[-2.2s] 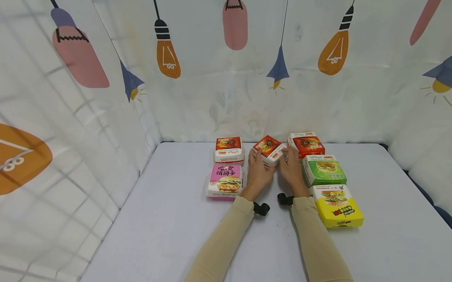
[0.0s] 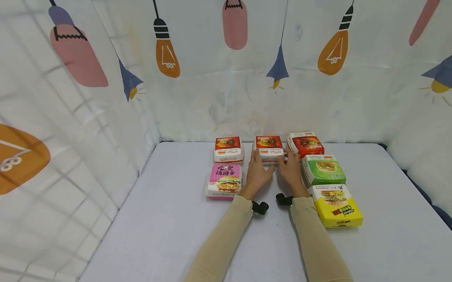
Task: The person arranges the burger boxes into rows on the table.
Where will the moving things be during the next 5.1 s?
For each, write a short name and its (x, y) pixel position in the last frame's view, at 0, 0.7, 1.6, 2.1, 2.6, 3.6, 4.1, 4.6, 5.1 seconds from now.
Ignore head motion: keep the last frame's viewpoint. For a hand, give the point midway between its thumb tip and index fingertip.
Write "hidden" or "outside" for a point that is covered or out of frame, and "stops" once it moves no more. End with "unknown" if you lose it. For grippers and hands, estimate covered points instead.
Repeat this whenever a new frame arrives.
yellow burger box: (335, 204) (335, 204) (335, 204) (316, 209) (282, 197) (274, 180) stops
left hand: (259, 157) (265, 152) (316, 202) (301, 214) (268, 199) (260, 180) stops
right hand: (277, 153) (283, 146) (344, 195) (324, 201) (289, 190) (278, 170) (278, 171) (281, 177) (281, 182)

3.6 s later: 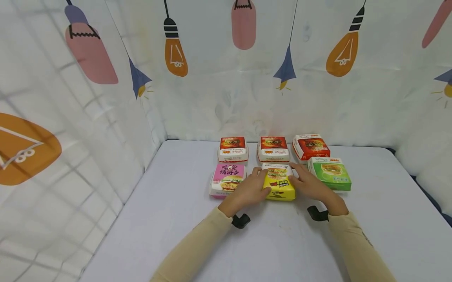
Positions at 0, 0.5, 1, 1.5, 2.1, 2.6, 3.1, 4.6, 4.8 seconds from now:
left hand: (264, 180) (263, 180) (260, 180) (260, 180) (269, 190) (267, 189) (261, 184) (266, 184) (266, 184)
right hand: (282, 171) (283, 172) (285, 178) (285, 183) (283, 178) stops

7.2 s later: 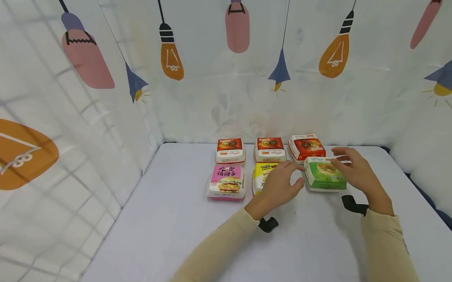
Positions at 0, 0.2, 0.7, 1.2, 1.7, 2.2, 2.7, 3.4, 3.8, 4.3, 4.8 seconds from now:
green burger box: (325, 174) (325, 174) (325, 174) (326, 175) (329, 181) (329, 183) (330, 183) (329, 181) stops
left hand: (300, 176) (308, 175) (318, 178) (319, 185) (317, 186) (315, 186) (316, 184) (321, 186) (319, 185) stops
right hand: (327, 155) (330, 156) (331, 160) (331, 164) (332, 171) (337, 174) (340, 177) (340, 180) (339, 180) (337, 176) (336, 175)

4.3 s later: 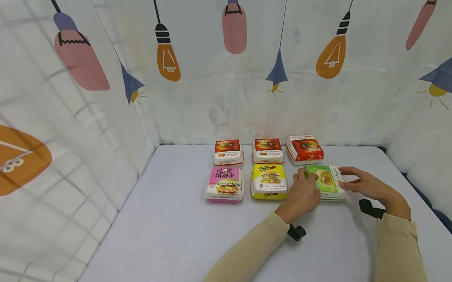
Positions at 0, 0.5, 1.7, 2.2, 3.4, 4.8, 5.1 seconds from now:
left hand: (314, 186) (315, 187) (315, 185) (315, 184) (313, 184) (311, 178) (304, 160)
right hand: (335, 177) (334, 176) (335, 178) (336, 179) (331, 175) (332, 168) (339, 157)

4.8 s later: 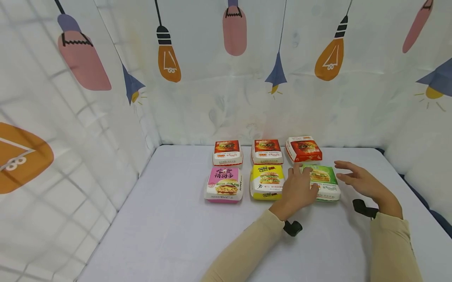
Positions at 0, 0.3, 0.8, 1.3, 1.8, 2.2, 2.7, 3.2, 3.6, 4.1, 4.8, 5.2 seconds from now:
left hand: (310, 178) (303, 160) (298, 142) (300, 148) (303, 158) (305, 157) (304, 158) (305, 162) (304, 160) (303, 159) stops
right hand: (331, 169) (337, 158) (331, 142) (317, 144) (313, 149) (315, 150) stops

